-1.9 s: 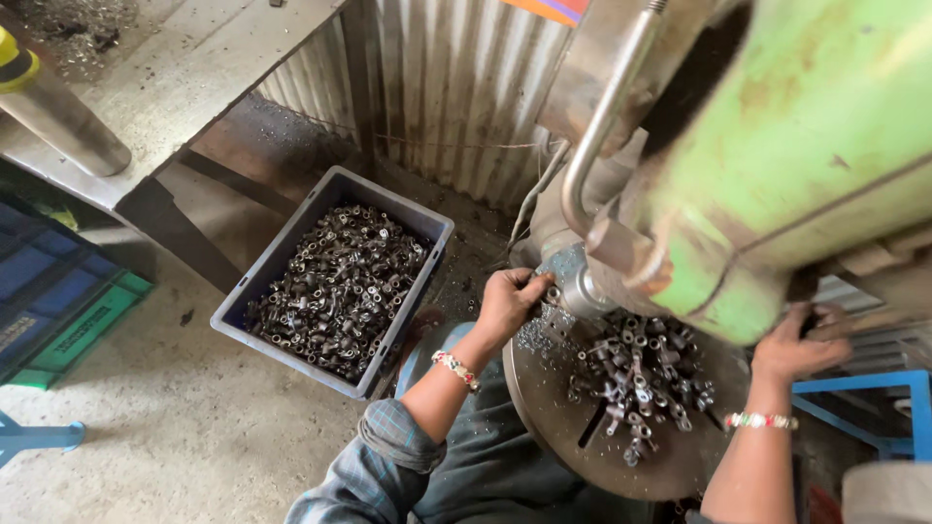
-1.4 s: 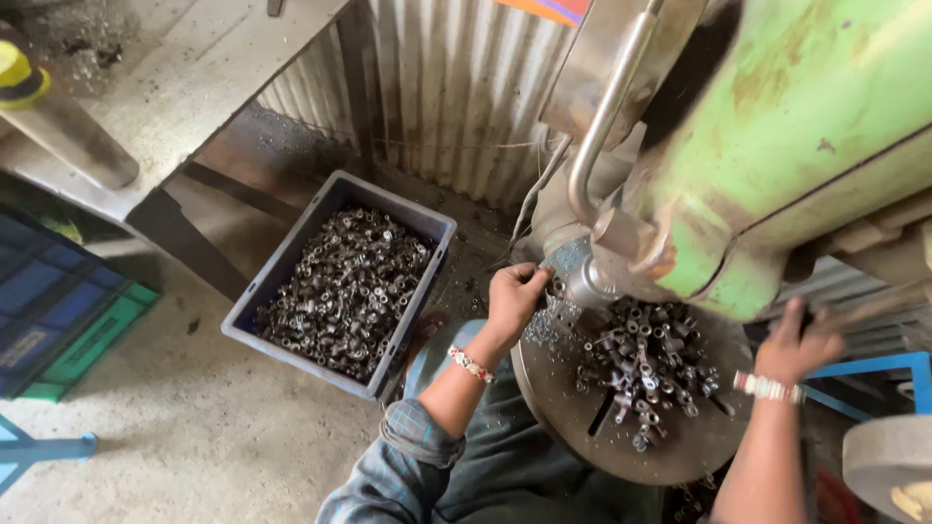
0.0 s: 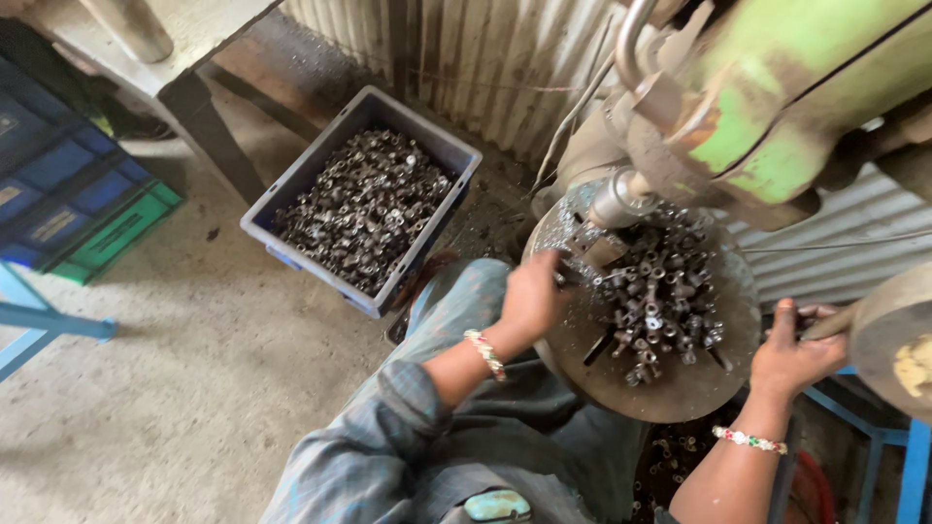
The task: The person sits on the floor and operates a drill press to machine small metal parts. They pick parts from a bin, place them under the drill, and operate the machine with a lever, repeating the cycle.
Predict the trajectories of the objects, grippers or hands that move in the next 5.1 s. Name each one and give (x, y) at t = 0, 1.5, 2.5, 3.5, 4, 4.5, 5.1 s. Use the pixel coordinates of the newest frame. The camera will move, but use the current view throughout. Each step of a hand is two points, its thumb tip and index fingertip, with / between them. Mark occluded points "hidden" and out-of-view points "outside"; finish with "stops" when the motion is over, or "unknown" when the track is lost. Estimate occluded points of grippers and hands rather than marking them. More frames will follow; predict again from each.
drill press feed lever: (830, 325) (917, 253) (888, 293) (906, 288) (834, 331) (800, 343) (798, 341)
small metal fitting: (562, 272) (580, 227) (548, 198) (571, 230) (569, 216) (449, 193) hidden
left hand: (570, 287)/(559, 263) (578, 218)/(578, 217) (563, 191)/(546, 212) (575, 223)/(575, 236) (572, 200)/(568, 217) (438, 177)/(461, 174) (597, 302)/(592, 280)
right hand: (785, 300)/(799, 320) (876, 192)/(851, 222) (782, 305)/(795, 315) (844, 236)/(837, 251) (807, 306)/(818, 309) (769, 326)/(791, 333) (765, 323)/(787, 331)

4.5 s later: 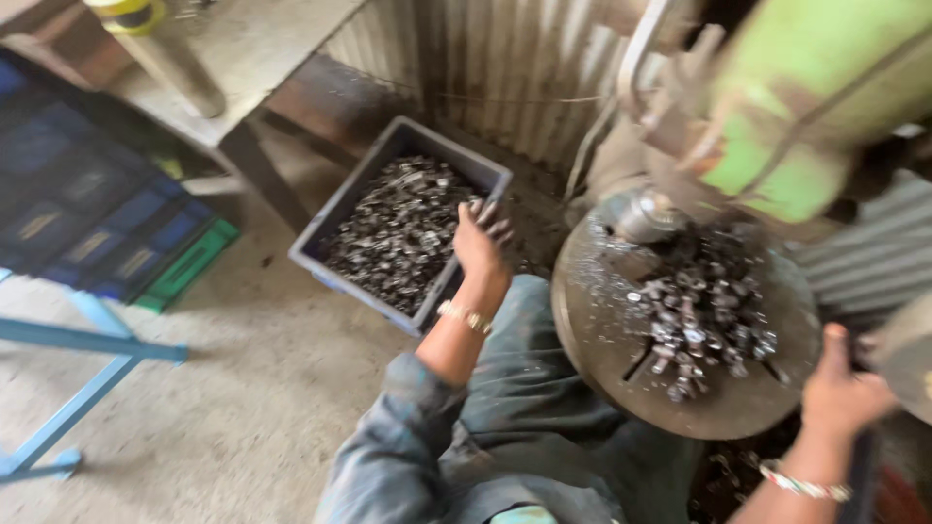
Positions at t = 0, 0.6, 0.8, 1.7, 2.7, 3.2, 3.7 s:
drill press feed lever: (871, 349) (868, 346) (885, 344) outside outside outside outside
small metal fitting: hidden hidden (601, 263) (565, 243) (607, 230) (615, 242) (564, 211)
left hand: (469, 198)/(491, 193) (638, 312)/(631, 290) (613, 292)/(612, 277) (578, 234)/(570, 222) (604, 225)/(611, 221) (610, 237)/(615, 234) (567, 197)/(561, 213)
right hand: (832, 332)/(860, 338) (828, 328)/(855, 336) (836, 326)/(866, 338) (837, 326)/(862, 345) (868, 320)/(869, 330) (912, 172)/(919, 189) (850, 315)/(864, 328)

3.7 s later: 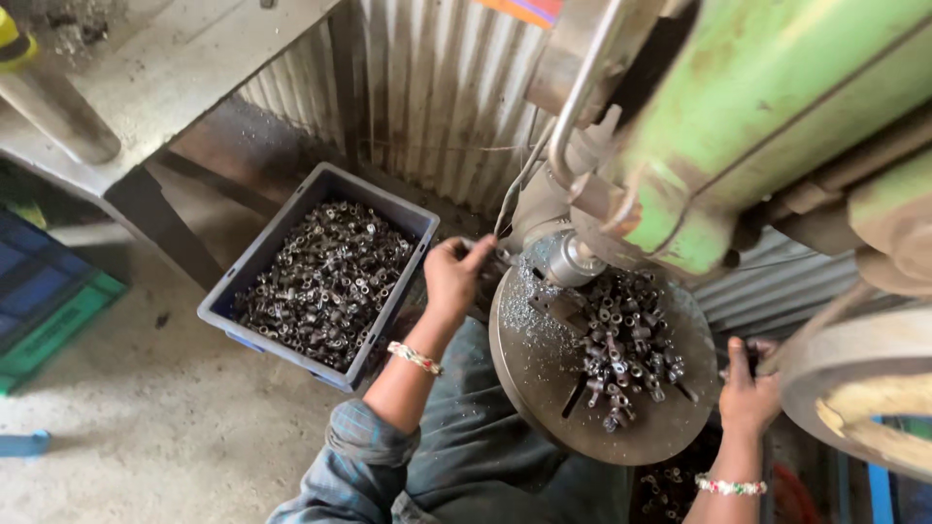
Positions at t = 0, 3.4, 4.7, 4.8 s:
drill press feed lever: (815, 326) hidden (808, 356) (814, 354)
left hand: (494, 242)/(489, 257) outside (528, 313)/(523, 318) (533, 302)/(524, 292)
right hand: (735, 335)/(746, 345) (725, 340)/(743, 317) (750, 352)/(783, 348) (753, 351)/(788, 351)

